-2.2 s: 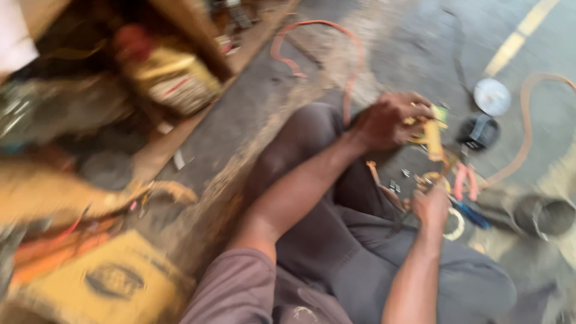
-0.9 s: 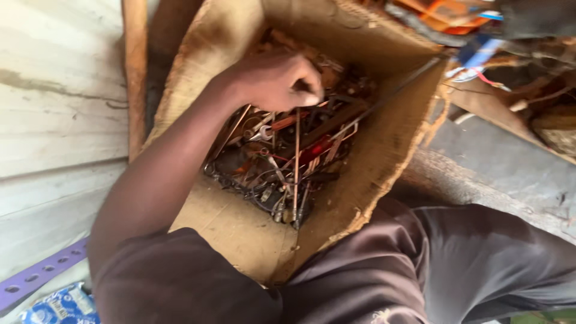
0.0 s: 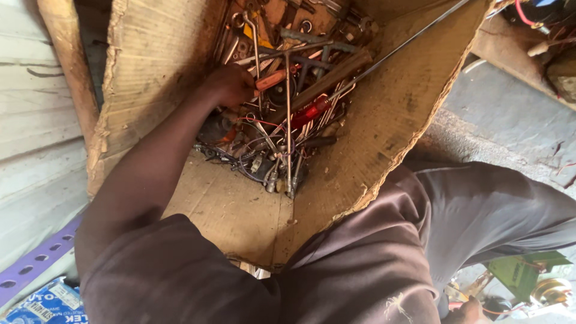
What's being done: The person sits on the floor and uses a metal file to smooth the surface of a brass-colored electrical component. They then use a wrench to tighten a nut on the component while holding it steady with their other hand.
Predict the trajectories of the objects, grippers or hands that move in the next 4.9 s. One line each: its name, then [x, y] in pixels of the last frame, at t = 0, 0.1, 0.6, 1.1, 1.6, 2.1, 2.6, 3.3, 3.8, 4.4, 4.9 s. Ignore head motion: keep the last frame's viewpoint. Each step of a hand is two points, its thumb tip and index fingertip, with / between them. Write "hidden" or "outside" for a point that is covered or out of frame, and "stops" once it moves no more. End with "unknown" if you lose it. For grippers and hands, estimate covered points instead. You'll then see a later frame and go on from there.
round brass horn with bracket: [551, 293] [551, 293] [551, 293] [551, 293] [551, 293] [551, 293] [551, 293] [551, 293] outside outside outside
flat metal file with yellow end: hidden hidden [484, 288] [484, 282] [526, 303] outside outside outside stops
long offset ring wrench: [256, 54] [255, 53] [251, 56] [246, 55] [235, 76] hidden hidden hidden hidden hidden hidden
left hand: [254, 95]/[255, 91] [252, 95]/[255, 90] [248, 97]/[250, 92] [244, 95]/[246, 92] [323, 129]/[319, 126] [420, 146]/[415, 140] [525, 169]/[511, 160] outside outside outside outside
right hand: [462, 267]/[458, 270] [464, 267]/[460, 270] [476, 270]/[470, 272] [496, 276]/[487, 277] [527, 306]/[516, 305] outside outside outside outside outside outside

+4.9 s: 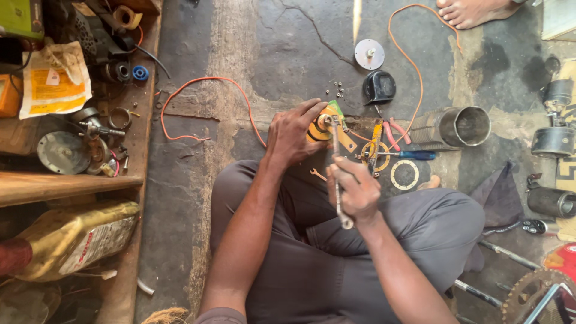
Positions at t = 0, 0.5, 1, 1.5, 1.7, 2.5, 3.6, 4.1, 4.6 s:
round brass horn with bracket: [322, 124] [316, 124] [308, 122] [285, 108] [274, 115] [284, 115] [307, 115] [312, 121] [308, 112]
silver double-ended ring wrench: [338, 173] [324, 172] [401, 185] [395, 188] [375, 194] [369, 178] [340, 183] [341, 180] [344, 177]
left hand: [329, 145]/[324, 101] [332, 143]/[325, 103] [321, 137]/[318, 107] [283, 126]/[282, 77] [269, 117]/[280, 76] [316, 110]/[310, 104] [331, 104]/[327, 104] [348, 116]/[345, 93] [348, 103]/[343, 95]
right hand: [331, 166]/[335, 164] [309, 170]/[315, 165] [389, 177]/[382, 165] [416, 204]/[396, 179] [377, 203]/[387, 166] [367, 193]/[371, 167] [335, 186]/[344, 153] [334, 186]/[345, 156] [339, 177]/[349, 146]

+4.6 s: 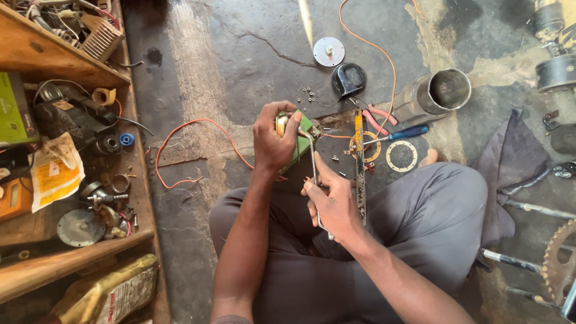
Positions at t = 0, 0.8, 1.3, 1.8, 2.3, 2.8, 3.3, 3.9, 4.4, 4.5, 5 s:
round brass horn with bracket: [284, 125] [288, 120] [281, 117] [287, 129] [288, 133] [287, 137] [304, 152] [297, 163] [306, 167] [308, 166] [301, 161]
silver double-ended ring wrench: [316, 184] [316, 177] [323, 171] [325, 125] [331, 143] [326, 150] [354, 136] [353, 144] [354, 139] [353, 139] [330, 169]
left hand: [297, 114]/[290, 108] [299, 112]/[291, 110] [292, 109]/[287, 110] [294, 111]/[298, 115] [293, 112]/[300, 117] [293, 115]/[300, 121] [288, 128]/[305, 125] [276, 138]/[298, 138] [311, 159]/[312, 141] [316, 159]/[314, 140] [304, 150]/[301, 132]
right hand: [309, 187]/[314, 153] [308, 181]/[315, 149] [317, 176]/[322, 147] [306, 138]/[309, 133] [310, 138]/[316, 133] [306, 147]/[308, 135] [329, 141]/[335, 134] [329, 159]/[329, 147] [331, 148]/[333, 139] [332, 146]/[333, 137] [313, 169]/[315, 148]

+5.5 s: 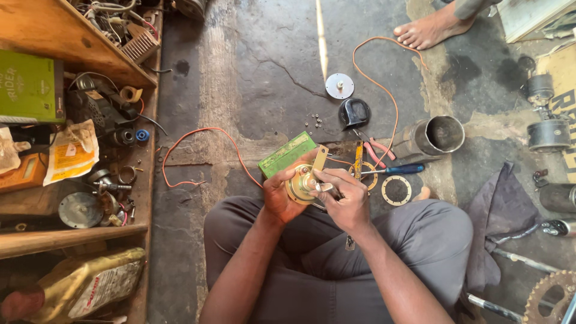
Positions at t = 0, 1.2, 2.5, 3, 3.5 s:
silver double-ended ring wrench: [329, 190] [328, 211] [336, 207] [342, 194] [340, 197]
left hand: [290, 170]/[320, 148] [282, 166]/[321, 159] [289, 165]/[327, 164] [289, 163]/[323, 160] [296, 169]/[323, 157]
right hand: [313, 191]/[318, 171] [310, 197]/[315, 184] stops

